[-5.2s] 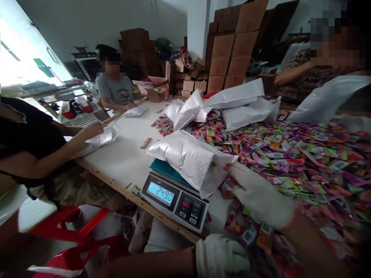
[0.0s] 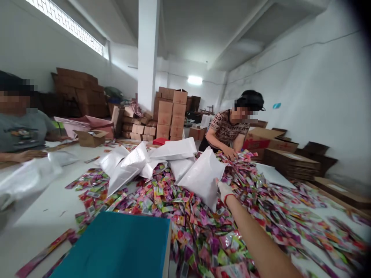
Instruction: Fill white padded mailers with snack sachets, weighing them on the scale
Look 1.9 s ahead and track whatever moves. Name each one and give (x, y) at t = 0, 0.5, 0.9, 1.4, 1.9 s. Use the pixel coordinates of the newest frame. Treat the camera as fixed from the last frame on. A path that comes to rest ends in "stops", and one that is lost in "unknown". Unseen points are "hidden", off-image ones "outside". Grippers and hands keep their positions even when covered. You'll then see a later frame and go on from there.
white padded mailer: hidden (201, 164) (124, 248) outside outside

